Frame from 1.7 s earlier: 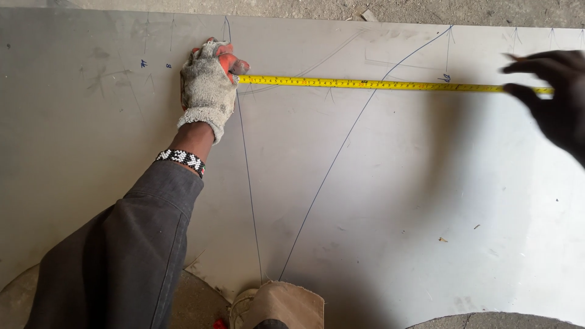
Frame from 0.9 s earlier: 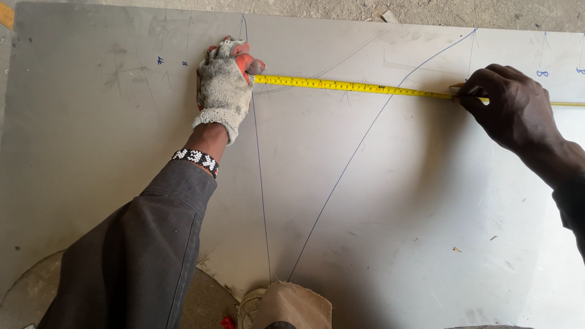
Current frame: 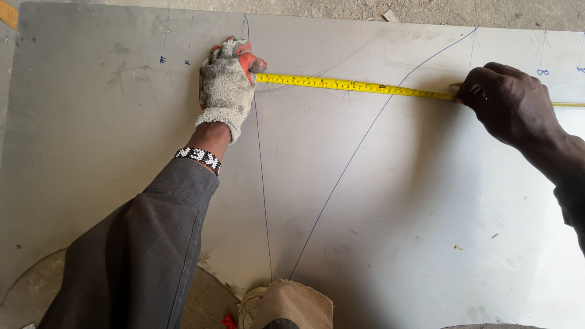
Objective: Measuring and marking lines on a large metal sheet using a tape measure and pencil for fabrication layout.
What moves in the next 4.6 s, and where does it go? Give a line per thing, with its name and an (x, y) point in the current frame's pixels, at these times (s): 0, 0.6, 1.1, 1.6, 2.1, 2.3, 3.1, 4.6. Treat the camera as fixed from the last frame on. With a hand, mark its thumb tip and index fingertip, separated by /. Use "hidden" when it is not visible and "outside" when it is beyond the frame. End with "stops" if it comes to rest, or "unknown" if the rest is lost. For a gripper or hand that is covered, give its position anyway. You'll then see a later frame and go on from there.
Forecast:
yellow tape measure: (411, 92) (412, 93) (418, 93) (415, 89) (417, 88) (416, 88) (417, 88) (375, 74)
short orange pencil: (458, 86) (458, 85) (459, 85) (458, 81) (458, 80) (459, 80) (460, 80) (389, 62)
left hand: (237, 79)/(260, 69) (238, 79)/(259, 70) (246, 82)/(264, 67) (315, 79)/(322, 65) (344, 92)/(367, 69) (309, 72)/(322, 51) (243, 84)/(264, 70) (334, 76)/(360, 60)
right hand: (462, 96)/(465, 93) (462, 97)/(465, 96) (464, 94)/(464, 96) (461, 95)/(461, 93) (462, 93)/(462, 93) (464, 92)/(462, 93) (463, 94)/(463, 94) (391, 76)/(389, 73)

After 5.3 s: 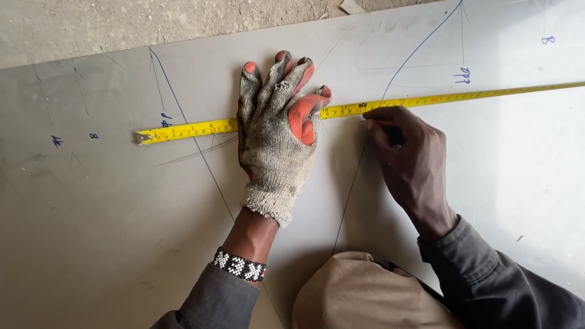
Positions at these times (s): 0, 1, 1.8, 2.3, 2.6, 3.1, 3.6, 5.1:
yellow tape measure: (384, 106) (374, 106) (376, 105) (370, 105) (364, 107) stops
short orange pencil: (384, 122) (379, 122) (389, 162) (389, 150) (378, 143) (377, 140) stops
left hand: (302, 108)/(323, 101) (306, 104)/(324, 102) (306, 102)/(324, 100) (301, 116)/(323, 101) (308, 99)/(319, 102) (309, 100)/(320, 103) (296, 109)/(320, 100) (311, 98)/(318, 104)
right hand: (374, 127)/(368, 120) (364, 125)/(368, 123) (403, 167)/(390, 178) (385, 154)/(373, 157) (370, 151)/(359, 145) (366, 147)/(357, 141) (368, 144)/(356, 138) (371, 143)/(357, 139)

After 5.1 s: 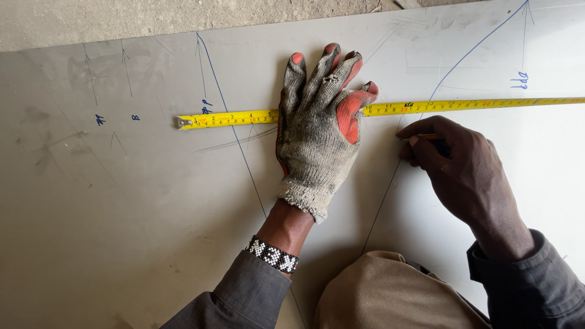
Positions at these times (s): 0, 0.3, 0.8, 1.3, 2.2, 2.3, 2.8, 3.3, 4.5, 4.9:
yellow tape measure: (420, 107) (420, 107) (418, 106) (404, 95) (255, 193) (252, 193) (243, 196) (240, 197) (221, 200) (191, 205)
short orange pencil: (425, 137) (418, 134) (380, 126) (372, 129) (250, 130) (249, 134) (268, 145) (256, 159) (163, 158) (210, 143)
left hand: (363, 93)/(369, 100) (351, 97)/(372, 99) (341, 100)/(368, 96) (335, 83)/(358, 80) (153, 213)/(179, 195) (151, 211)/(179, 194) (132, 212)/(166, 203) (129, 214)/(162, 203) (127, 233)/(144, 203) (133, 234)/(134, 201)
right hand: (419, 144)/(402, 140) (406, 138)/(406, 135) (366, 127)/(370, 124) (365, 131)/(365, 129) (244, 139)/(243, 125) (242, 141)/(247, 134) (253, 150)/(273, 156) (255, 167)/(262, 164) (157, 159)/(166, 156) (90, 136)/(108, 142)

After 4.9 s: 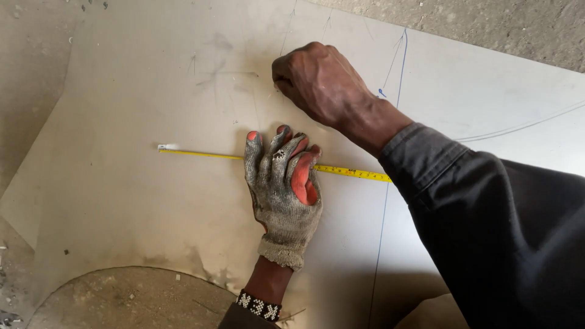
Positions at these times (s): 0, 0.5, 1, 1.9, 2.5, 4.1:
yellow tape measure: (366, 175) (365, 174) (406, 187) (468, 174) outside outside
short orange pencil: (412, 127) (477, 132) (545, 137) hidden hidden hidden
left hand: (291, 178)/(315, 150) (290, 173)/(311, 149) (296, 184)/(321, 157) (396, 156)/(432, 149) (538, 162)/(570, 170) (541, 170)/(546, 169)
right hand: (285, 78)/(296, 88) (281, 60)/(289, 80) (532, 147)/(520, 145) (581, 249)/outside outside unknown

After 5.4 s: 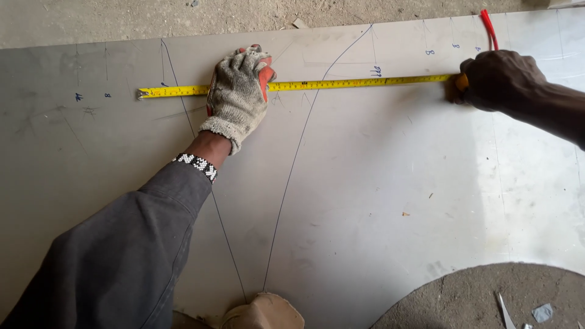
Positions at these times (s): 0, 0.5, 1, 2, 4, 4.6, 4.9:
yellow tape measure: (315, 85) (320, 87) (323, 86) (323, 86) (329, 92) (323, 85) (319, 85)
left hand: (265, 81)/(270, 76) (277, 92)/(294, 82) (272, 92)/(292, 83) (277, 89)/(294, 80) (283, 95)/(288, 85) (272, 89)/(289, 80) (273, 89)/(289, 80)
right hand: (473, 88)/(477, 83) (464, 93)/(482, 86) (461, 91)/(472, 82) (364, 70)/(354, 76) outside/(373, 6) (325, 103)/(325, 109) (324, 101)/(325, 109)

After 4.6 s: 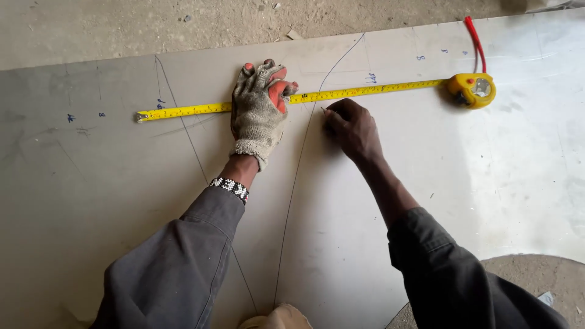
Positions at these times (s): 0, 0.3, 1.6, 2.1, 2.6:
short orange pencil: (325, 111) (328, 111) (317, 109) (315, 104) (337, 98)
right hand: (329, 113)/(328, 119) (328, 111)/(328, 119) (320, 112)/(318, 119) (319, 103)/(321, 111) (341, 100)/(337, 107)

